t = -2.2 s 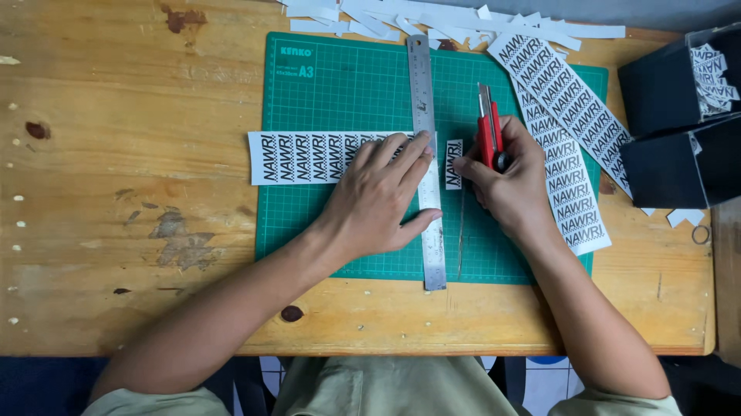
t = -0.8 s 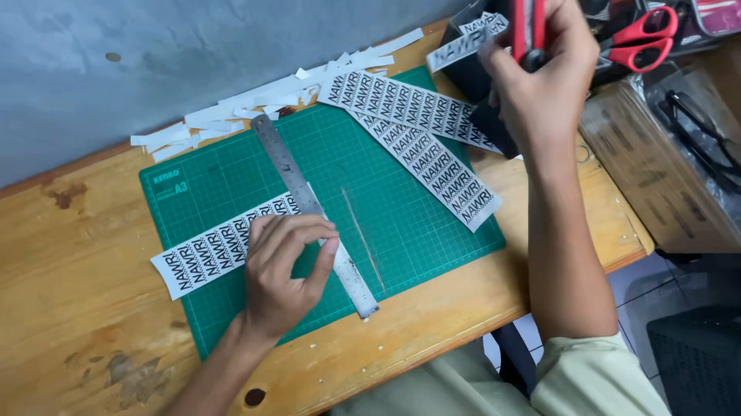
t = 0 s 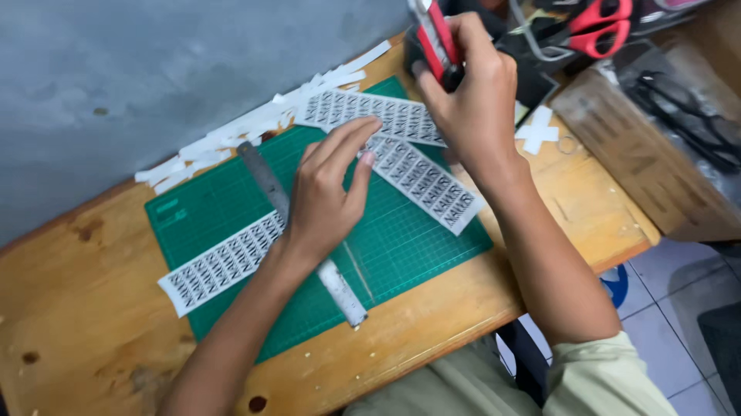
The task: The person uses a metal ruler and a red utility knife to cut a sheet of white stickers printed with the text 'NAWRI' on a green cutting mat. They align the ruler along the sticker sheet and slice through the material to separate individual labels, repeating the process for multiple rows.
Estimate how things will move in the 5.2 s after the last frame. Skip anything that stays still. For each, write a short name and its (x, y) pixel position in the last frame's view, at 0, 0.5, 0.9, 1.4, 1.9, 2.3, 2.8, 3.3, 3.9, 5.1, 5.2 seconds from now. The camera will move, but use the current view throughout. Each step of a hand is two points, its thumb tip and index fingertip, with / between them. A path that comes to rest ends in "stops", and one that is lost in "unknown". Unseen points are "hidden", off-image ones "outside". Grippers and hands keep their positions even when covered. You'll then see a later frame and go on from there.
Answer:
red utility knife: (438, 46) (330, 191) (321, 200) (323, 199) (318, 202) (317, 203) (316, 225) (332, 238) (332, 189) (334, 195) (333, 195)
short NAWRI sticker strip: (232, 261) (231, 268) (237, 280) stops
left hand: (368, 154)/(382, 123) (299, 256)/(274, 212) (313, 262)/(264, 219) (313, 260)/(261, 218) (314, 261)/(261, 218) (313, 261)/(261, 218) (315, 260)/(261, 218) (315, 261)/(261, 218) (315, 262)/(267, 223) stops
right hand: (423, 68)/(440, 46) (329, 213)/(332, 189) (319, 228)/(330, 198) (321, 216)/(332, 199) (313, 217)/(331, 200) (307, 225)/(334, 204) (325, 236)/(285, 210) (341, 249)/(300, 233) (337, 201)/(311, 177) (343, 207)/(314, 172) (343, 207)/(314, 171)

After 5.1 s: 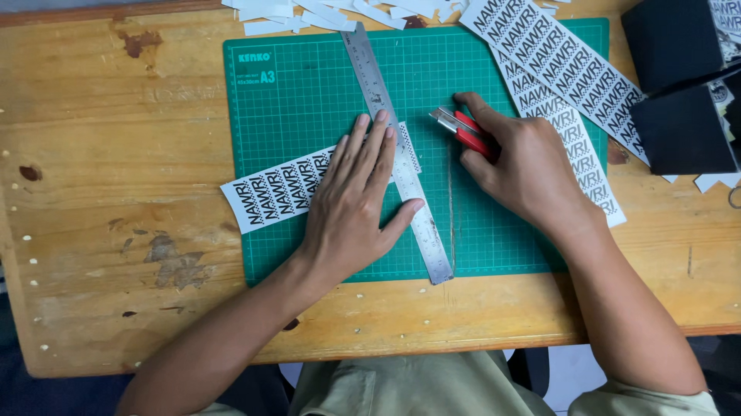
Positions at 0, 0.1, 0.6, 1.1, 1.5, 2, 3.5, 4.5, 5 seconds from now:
red utility knife: (469, 134) (468, 134) (467, 133) (465, 133) (465, 134) (464, 134) (466, 136) (425, 150) (442, 207)
left hand: (423, 199)/(397, 129) (423, 198)/(397, 128) (423, 195)/(395, 125) (423, 196)/(397, 125) (422, 194)/(397, 125) (422, 193)/(397, 123) (431, 205)/(402, 128) (429, 206)/(400, 152) (432, 206)/(399, 152)
right hand: (474, 153)/(459, 96) (474, 153)/(459, 95) (472, 155)/(458, 96) (473, 156)/(458, 97) (472, 155)/(458, 97) (472, 156)/(459, 95) (472, 157)/(460, 97) (442, 177)/(424, 122) (467, 246)/(441, 182)

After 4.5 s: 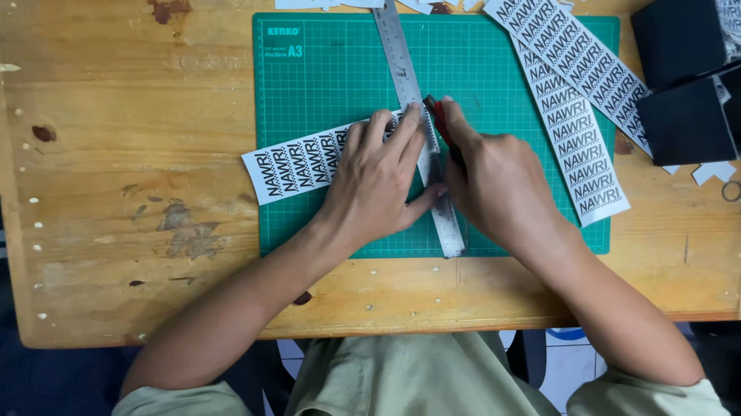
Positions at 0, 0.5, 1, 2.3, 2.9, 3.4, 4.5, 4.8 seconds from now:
metal ruler: (417, 125) (416, 129) (414, 139) (397, 140) (398, 139) (411, 116) (424, 137) (424, 137)
red utility knife: (443, 129) (457, 187) (496, 83) (468, 104) (464, 104) stops
narrow white paper offcut: hidden (475, 135) hidden (557, 172) stops
left hand: (444, 186)/(419, 130) (447, 185)/(418, 130) (440, 198)/(413, 134) (427, 199)/(398, 128) (428, 194)/(400, 127) (442, 172)/(416, 104) (452, 198)/(425, 108) (451, 198)/(425, 111)
right hand: (459, 157)/(445, 103) (479, 226)/(457, 162) (486, 113)/(497, 70) (464, 129)/(471, 85) (454, 135)/(471, 76) stops

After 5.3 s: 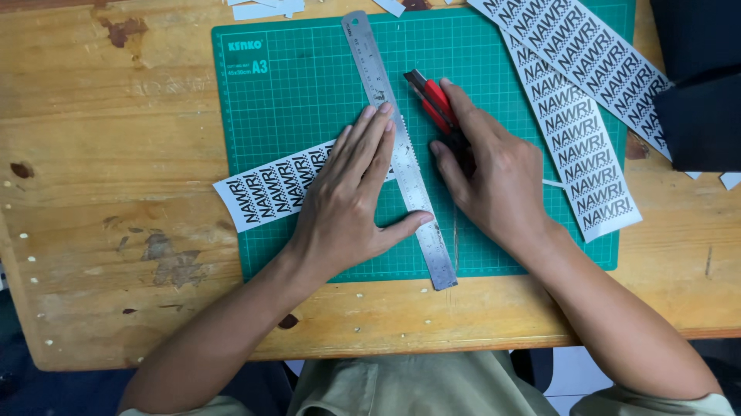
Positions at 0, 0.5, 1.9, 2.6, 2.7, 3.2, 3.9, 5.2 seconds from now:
red utility knife: (439, 109) (437, 108) (436, 109) (434, 110) (434, 110) (433, 110) (433, 108) (441, 128)
left hand: (435, 211)/(397, 122) (434, 210)/(398, 123) (433, 214)/(399, 124) (435, 213)/(400, 124) (434, 213)/(401, 124) (434, 214)/(400, 124) (434, 213)/(401, 124) (434, 214)/(406, 145)
right hand: (437, 145)/(447, 83) (438, 145)/(445, 83) (438, 145)/(448, 83) (437, 146)/(447, 82) (436, 146)/(448, 84) (435, 146)/(447, 84) (435, 146)/(447, 83) (446, 158)/(447, 96)

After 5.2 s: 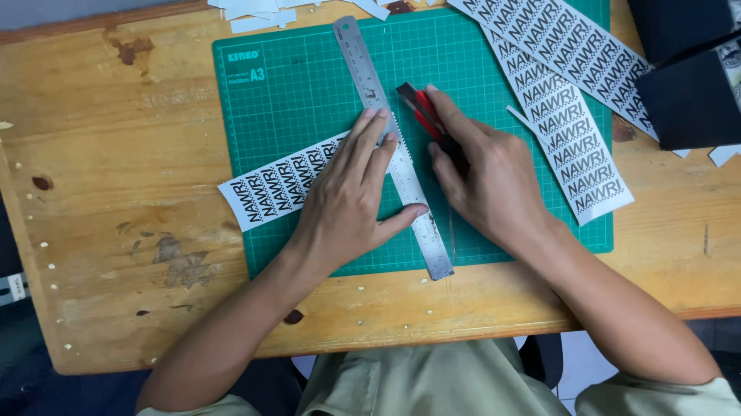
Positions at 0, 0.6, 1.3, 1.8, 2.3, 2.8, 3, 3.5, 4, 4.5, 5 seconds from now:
metal ruler: (394, 148) (393, 152) (392, 156) (394, 155) (387, 150) (380, 161) (376, 159) (373, 155) (372, 155) (379, 149) (379, 146)
red utility knife: (430, 120) (414, 136) (460, 190) (431, 131) (428, 191) (436, 135) (446, 163) (476, 134) (471, 111) (462, 119) (462, 119)
thin paper sliver: hidden hidden hidden hidden hidden hidden hidden (401, 100) (413, 83) stops
left hand: (429, 204)/(397, 138) (423, 205)/(394, 142) (430, 210)/(394, 142) (427, 211)/(393, 143) (426, 210)/(391, 147) (419, 213)/(377, 156) (416, 213)/(374, 153) (411, 216)/(371, 155) (412, 216)/(370, 155) (416, 209)/(381, 139) (415, 202)/(383, 134)
right hand: (437, 149)/(433, 89) (428, 162)/(407, 106) (471, 214)/(432, 160) (436, 157)/(424, 103) (450, 231)/(430, 175) (439, 159)/(429, 100) (454, 186)/(438, 131) (479, 164)/(477, 104) (469, 141)/(476, 82) (460, 148)/(468, 88) (460, 149)/(467, 91)

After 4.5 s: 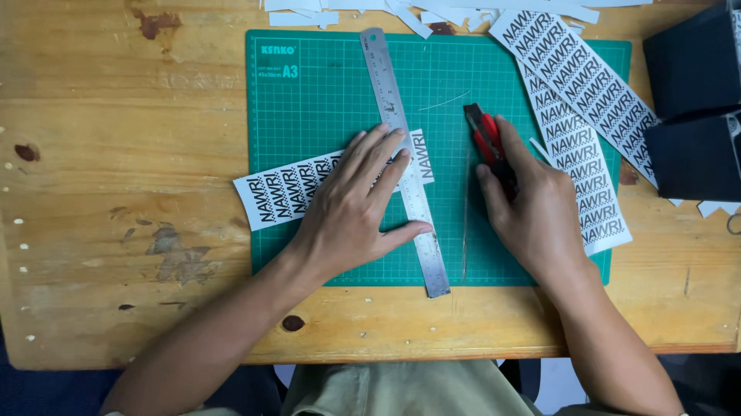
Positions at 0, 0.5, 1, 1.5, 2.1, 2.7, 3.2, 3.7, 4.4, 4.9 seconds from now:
red utility knife: (489, 144) (488, 145) (486, 147) (484, 147) (484, 147) (451, 161) (430, 163) (439, 215) (531, 144) (512, 136)
single NAWRI label: hidden hidden hidden hidden hidden hidden hidden (434, 161) (479, 173) (474, 167)
left hand: (434, 227)/(410, 153) (434, 220)/(414, 150) (433, 222)/(412, 154) (433, 223)/(411, 157) (434, 222)/(413, 157) (435, 223)/(411, 155) (431, 223)/(407, 157) (432, 224)/(406, 159) (438, 237)/(435, 166) (450, 251)/(455, 178)
right hand: (483, 172)/(498, 116) (482, 173)/(497, 119) (481, 177)/(498, 119) (479, 178)/(497, 121) (479, 178)/(497, 121) (453, 190)/(454, 133) (435, 193)/(431, 134) (459, 258)/(442, 200) (518, 169)/(536, 141) (493, 163)/(517, 142)

